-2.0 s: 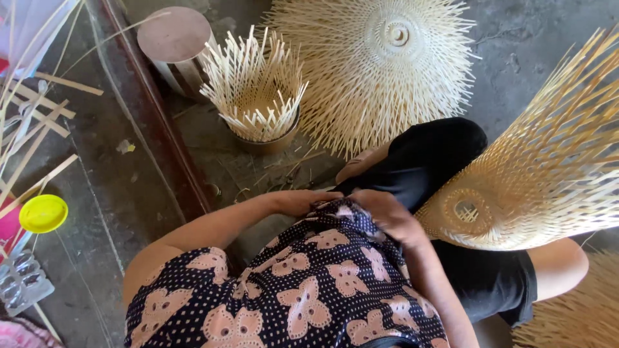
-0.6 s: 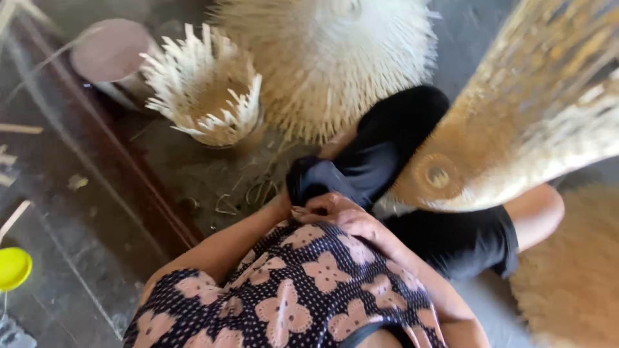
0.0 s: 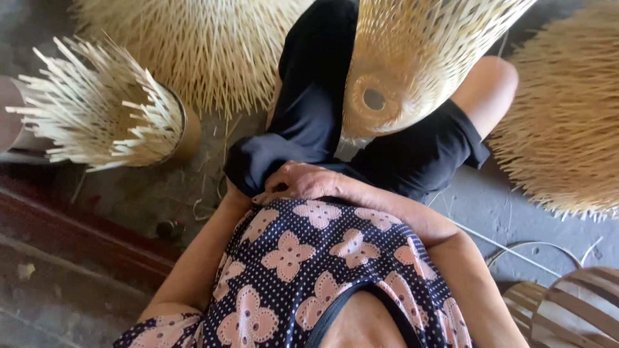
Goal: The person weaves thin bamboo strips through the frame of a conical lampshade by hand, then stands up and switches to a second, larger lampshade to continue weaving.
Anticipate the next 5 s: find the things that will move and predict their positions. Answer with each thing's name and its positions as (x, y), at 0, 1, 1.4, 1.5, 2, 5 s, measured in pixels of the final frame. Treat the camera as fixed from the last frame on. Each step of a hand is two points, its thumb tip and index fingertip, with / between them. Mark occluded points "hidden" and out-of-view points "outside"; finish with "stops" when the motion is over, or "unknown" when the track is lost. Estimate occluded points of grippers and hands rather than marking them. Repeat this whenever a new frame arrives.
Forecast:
conical woven bamboo lampshade: (411, 48) (411, 48) (411, 48) (411, 48) (411, 48) (521, 35)
left hand: (279, 164)/(279, 143) (282, 161)/(286, 147) (255, 189)/(268, 174) (230, 182)/(242, 171) (307, 98)/(309, 95) (496, 148)/(506, 48)
right hand: (267, 201)/(272, 198) (269, 194)/(273, 191) (283, 162)/(261, 143) (276, 154)/(254, 136) (479, 103)/(474, 100) outside

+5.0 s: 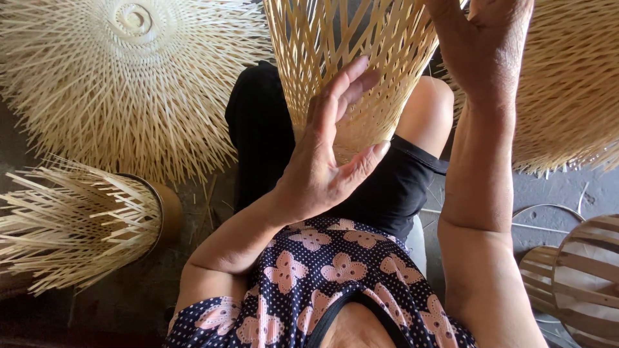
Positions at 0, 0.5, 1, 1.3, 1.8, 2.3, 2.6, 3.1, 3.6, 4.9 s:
conical woven bamboo lampshade: (353, 63) (363, 80) (365, 74) (372, 77) (373, 78) (369, 82) (365, 83) (361, 78) (362, 77) (366, 72)
left hand: (387, 148)/(352, 73) (354, 56)/outside (356, 62)/outside (357, 64)/(339, 15) (358, 54)/(363, 33) (376, 61)/(372, 34) (375, 60)/(377, 54) (377, 64)/(374, 54) (367, 55)/(357, 39) (361, 52)/(358, 32)

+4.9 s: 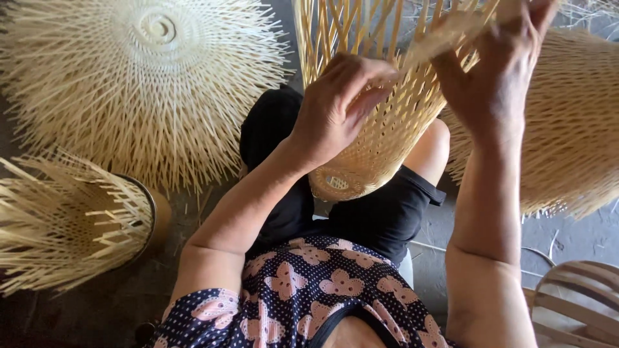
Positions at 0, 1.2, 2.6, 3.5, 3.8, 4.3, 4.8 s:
left hand: (387, 89)/(388, 73) (366, 77)/(358, 52) (389, 80)/(384, 18) (390, 83)/(373, 36) (387, 88)/(368, 30) (386, 96)/(384, 52) (386, 73)/(397, 70)
right hand: (442, 37)/(456, 37) (447, 24)/(466, 29) (457, 38)/(455, 43) (462, 37)/(468, 54) (462, 34)/(467, 52) (458, 38)/(468, 57) (453, 32)/(473, 53)

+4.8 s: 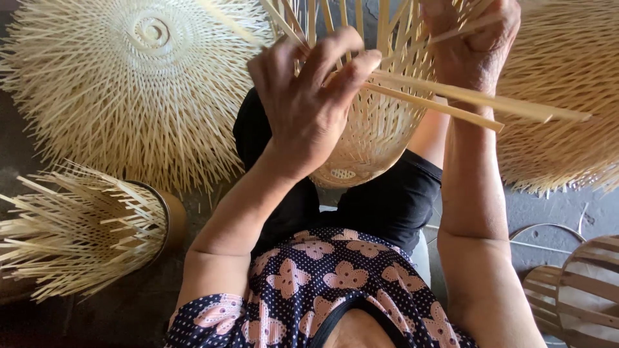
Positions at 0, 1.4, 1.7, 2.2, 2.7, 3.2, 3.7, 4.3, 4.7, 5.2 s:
conical woven bamboo lampshade: (369, 97) (367, 96) (361, 98) (365, 96) (357, 94) (363, 95) (365, 91) (369, 90) (359, 89) (364, 89)
left hand: (361, 57)/(370, 54) (384, 87)/(384, 84) (381, 79)/(364, 61) (368, 84)/(369, 79) (378, 85)/(374, 72) (364, 74)/(361, 53) (380, 79)/(393, 61) (396, 96)/(397, 91) (379, 76)/(360, 50) (367, 81)/(354, 65)
right hand: (433, 3)/(457, 24) (378, 50)/(407, 30) (405, 57)/(418, 41) (391, 38)/outside (397, 55)/(412, 4) (400, 30)/(421, 15) (452, 12)/outside (386, 56)/outside (402, 67)/(419, 25) (400, 27)/(416, 14)

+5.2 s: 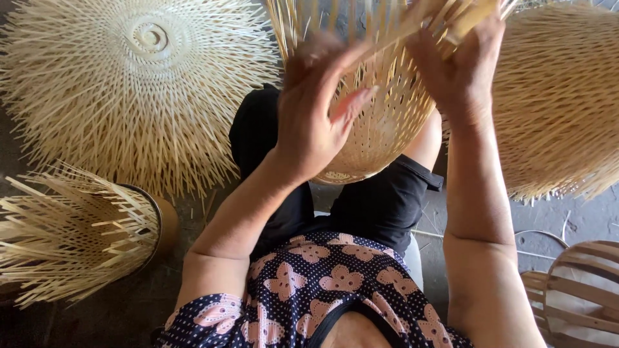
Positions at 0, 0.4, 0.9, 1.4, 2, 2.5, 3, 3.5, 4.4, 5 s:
left hand: (374, 87)/(363, 71) (371, 107)/(359, 110) (331, 77)/(323, 39) (362, 96)/(350, 57) (361, 102)/(349, 79) (360, 86)/(353, 76) (379, 85)/(359, 34) (379, 94)/(366, 63) (382, 153)/(353, 101) (393, 211)/(356, 128)
right hand: (406, 36)/(422, 25) (411, 43)/(427, 24) (420, 43)/(426, 30) (434, 38)/(450, 13) (437, 40)/(450, 24) (426, 43)/(440, 19) (429, 48)/(436, 28) (418, 52)/(432, 36) (402, 58)/(411, 39) (424, 51)/(432, 62)

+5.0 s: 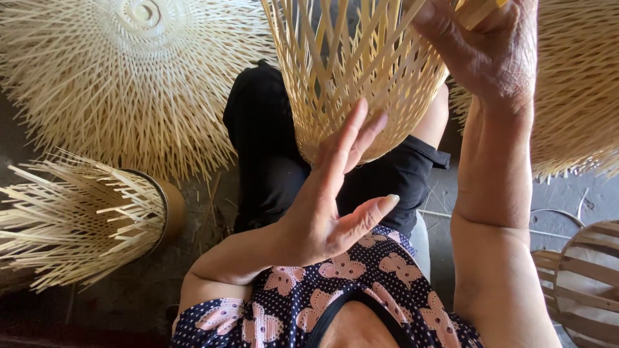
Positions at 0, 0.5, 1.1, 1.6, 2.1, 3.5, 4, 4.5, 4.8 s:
conical woven bamboo lampshade: (363, 70) (363, 72) (366, 73) (371, 73) (371, 80) (375, 69) (370, 74) (366, 76) (368, 78)
left hand: (393, 202)/(349, 113) (397, 199)/(356, 112) (393, 186)/(348, 97) (385, 142)/(374, 80) (369, 92)/(361, 67) (346, 37)/(337, 5) (351, 43)/(330, 17) (357, 60)/(343, 48) (357, 49)/(338, 16)
right hand: (425, 21)/(435, 32) (426, 36)/(429, 27) (423, 32)/(425, 27) (419, 43)/outside (405, 46)/(416, 11) outside outside outside outside

